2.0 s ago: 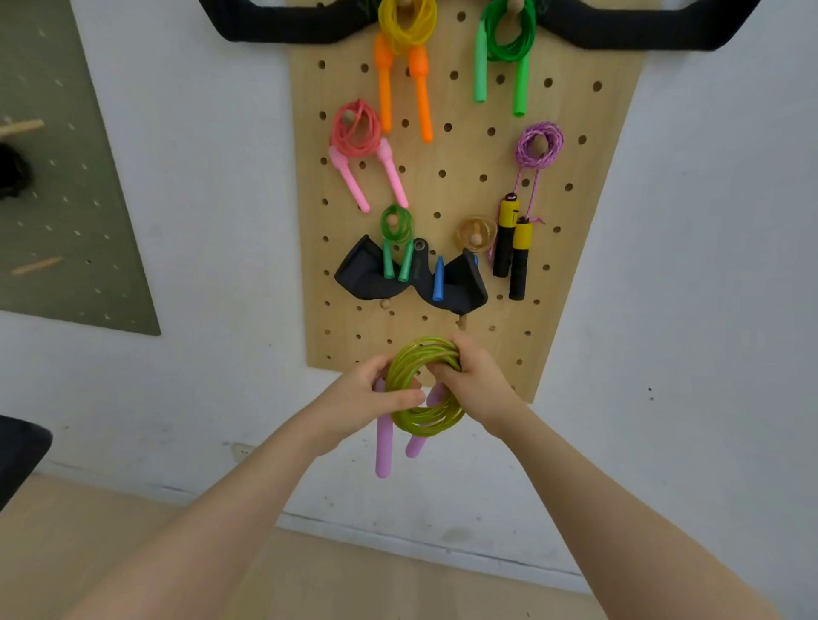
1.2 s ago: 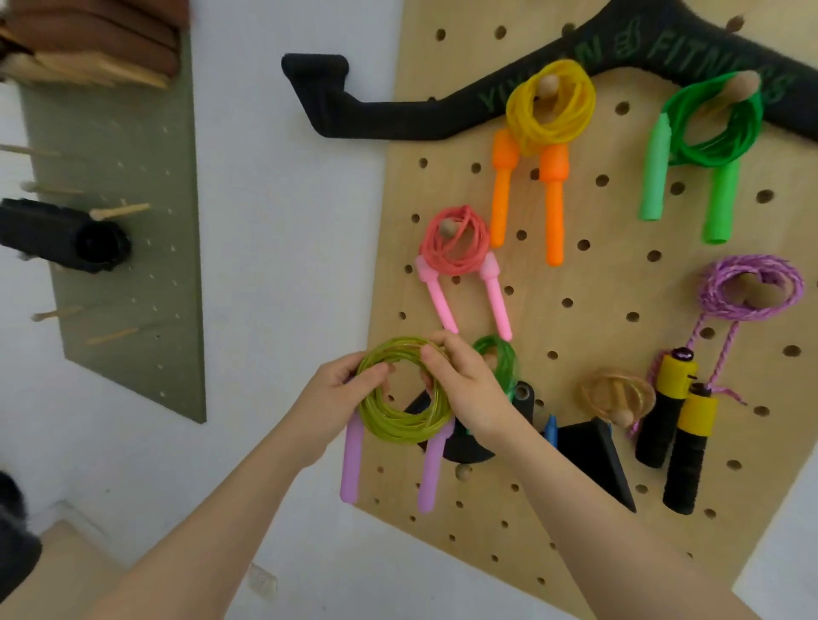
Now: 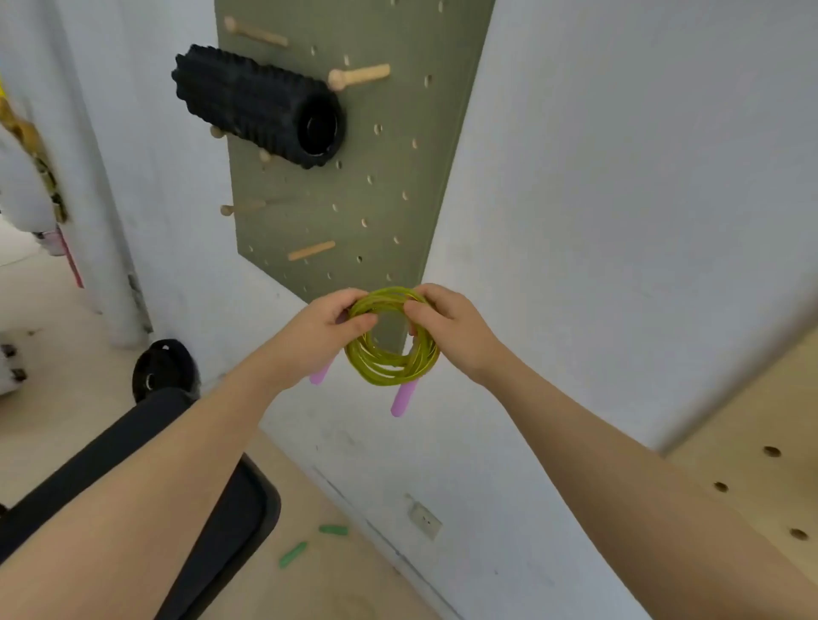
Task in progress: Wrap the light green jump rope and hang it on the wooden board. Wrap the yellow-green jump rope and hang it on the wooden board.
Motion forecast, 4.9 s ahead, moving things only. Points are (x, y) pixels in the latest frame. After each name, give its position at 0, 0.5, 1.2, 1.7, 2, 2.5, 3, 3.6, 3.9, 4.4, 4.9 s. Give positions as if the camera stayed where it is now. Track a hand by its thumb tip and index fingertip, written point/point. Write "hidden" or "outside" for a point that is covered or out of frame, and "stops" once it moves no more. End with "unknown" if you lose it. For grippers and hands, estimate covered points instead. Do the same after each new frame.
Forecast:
yellow-green jump rope with purple handles: (391, 337) (313, 297) (322, 260) (581, 505) stops
yellow jump rope with light green handles: (313, 545) (313, 545) (313, 545) (313, 545) (313, 545) (313, 545) (313, 545) (322, 592) (355, 594) (421, 564) (556, 607)
left hand: (373, 314)/(384, 311) (304, 284)/(309, 272) (314, 249)/(320, 238) (286, 280)/(283, 247) (315, 352)/(328, 347) (373, 486)/(381, 481) (310, 562)/(311, 549) (307, 604)/(316, 572) (359, 588)/(345, 601) (416, 582)/(423, 583) (517, 564)/(533, 531)
right hand: (402, 301)/(400, 315) (325, 277)/(323, 283) (324, 239)/(334, 238) (332, 254)/(345, 251) (368, 355)/(372, 358) (398, 473)/(397, 478) (342, 547)/(340, 554) (316, 600)/(317, 607) (353, 588)/(370, 593) (439, 557)/(442, 579) outside

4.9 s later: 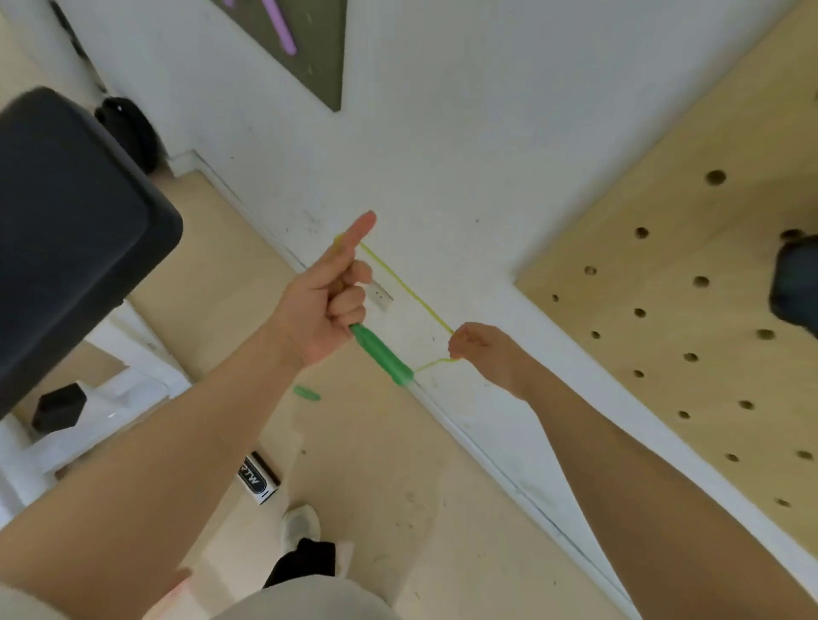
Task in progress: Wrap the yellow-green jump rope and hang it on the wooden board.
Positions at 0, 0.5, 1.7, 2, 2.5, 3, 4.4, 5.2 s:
yellow jump rope with light green handles: (403, 300) (483, 371) (593, 441) (578, 400) (558, 395) (608, 497) (604, 443) (613, 446)
left hand: (358, 250)/(381, 220) (591, 449)/(611, 408) outside (784, 508)/(817, 501) (731, 498)/(687, 403) outside outside outside
right hand: (452, 345)/(451, 356) (552, 486)/(560, 525) outside outside outside outside/(808, 577) outside outside/(798, 515)

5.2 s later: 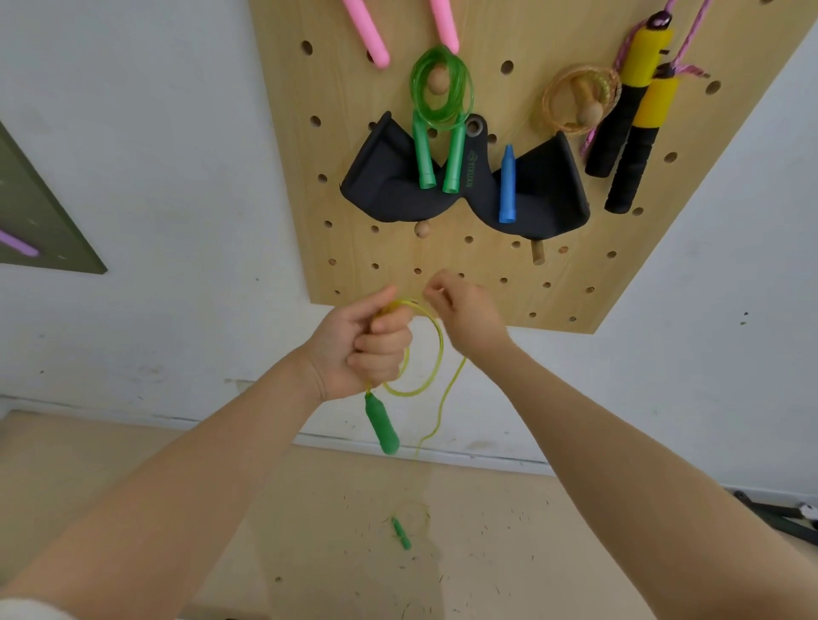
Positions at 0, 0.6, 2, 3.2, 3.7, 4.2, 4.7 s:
yellow jump rope with light green handles: (412, 348) (377, 351) (345, 331) (400, 372) (377, 363) (455, 385) (423, 379)
left hand: (415, 292)/(406, 331) (377, 282)/(361, 330) (325, 271)/(354, 276) (403, 312)/(425, 345) (378, 309)/(393, 316) (461, 327)/(489, 366) (417, 325)/(433, 331)
right hand: (430, 287)/(430, 298) (374, 303)/(362, 324) (391, 410)/(375, 400) (402, 316)/(422, 325) (419, 410)/(404, 421) (451, 322)/(462, 340) (461, 411)/(446, 416)

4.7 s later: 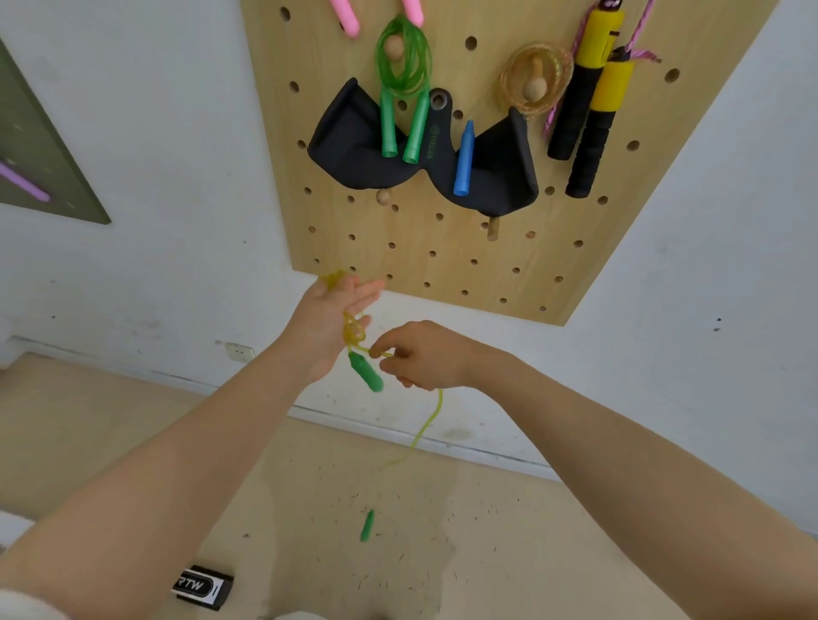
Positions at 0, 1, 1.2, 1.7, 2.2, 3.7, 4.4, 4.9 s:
yellow jump rope with light green handles: (350, 326) (360, 344) (393, 337) (362, 311) (402, 331) (392, 346) (385, 315) (363, 309)
left hand: (352, 276)/(366, 284) (375, 311)/(386, 324) (394, 293)/(422, 329) (382, 285)/(388, 279) (388, 263)/(417, 321) (412, 314)/(405, 342) (363, 291)/(381, 290) (336, 292)/(354, 292)
right hand: (380, 358)/(370, 364) (384, 317)/(391, 329) (404, 276)/(413, 291) (386, 372)/(380, 381) (404, 287)/(417, 303) (397, 346)/(405, 334) (425, 305)/(408, 289) (410, 317)/(387, 308)

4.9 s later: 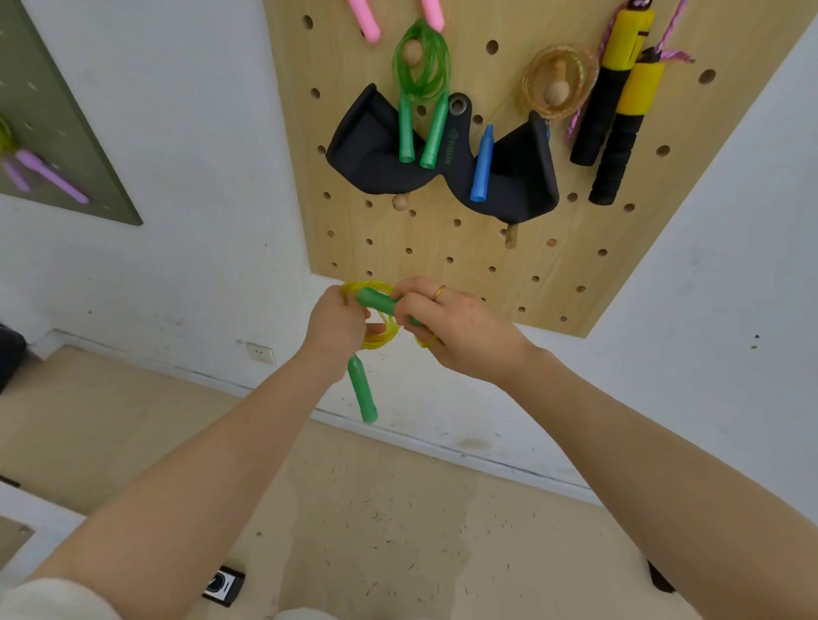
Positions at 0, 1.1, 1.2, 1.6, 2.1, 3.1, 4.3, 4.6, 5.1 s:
yellow jump rope with light green handles: (373, 316) (418, 305) (418, 313) (419, 312) (424, 301) (424, 288) (358, 249) (263, 234) (40, 175)
left hand: (348, 297)/(366, 298) (424, 326)/(428, 280) (413, 335)/(431, 289) (418, 294)/(419, 298) (411, 309)/(416, 304) (427, 281)/(425, 305) (328, 208)/(342, 229) (248, 204)/(251, 219) (22, 156)/(23, 152)
right hand: (420, 325)/(396, 315) (412, 291)/(443, 247) (414, 292)/(405, 267) (418, 293)/(422, 301) (426, 279)/(425, 290) (425, 245)/(442, 268) (367, 249)/(361, 227) (271, 217)/(275, 203) (39, 161)/(32, 140)

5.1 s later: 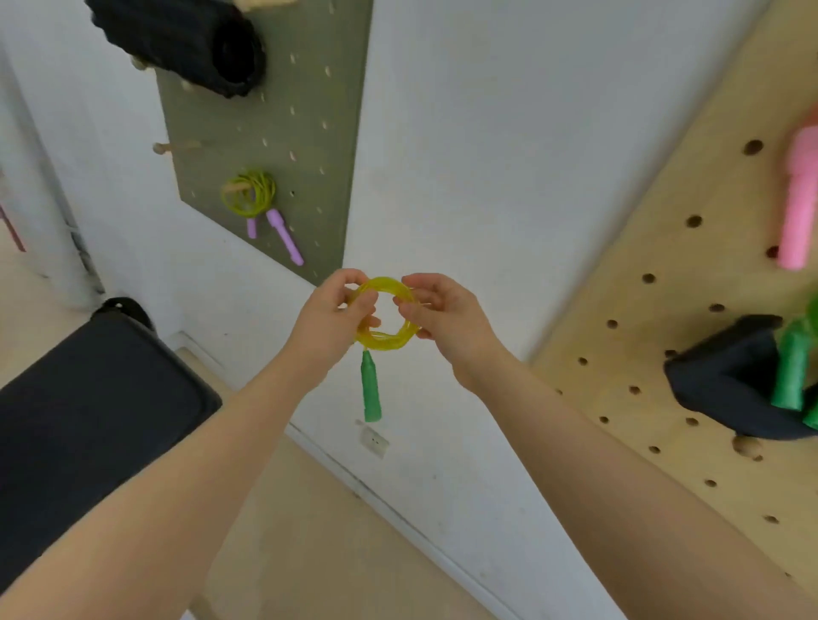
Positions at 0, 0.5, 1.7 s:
yellow jump rope with light green handles: (385, 314) (278, 223) (169, 154)
left hand: (372, 287)/(373, 283) (270, 208)/(270, 204) (162, 152)/(162, 144)
right hand: (397, 306)/(401, 285) (284, 216)/(286, 201) (169, 140)/(172, 137)

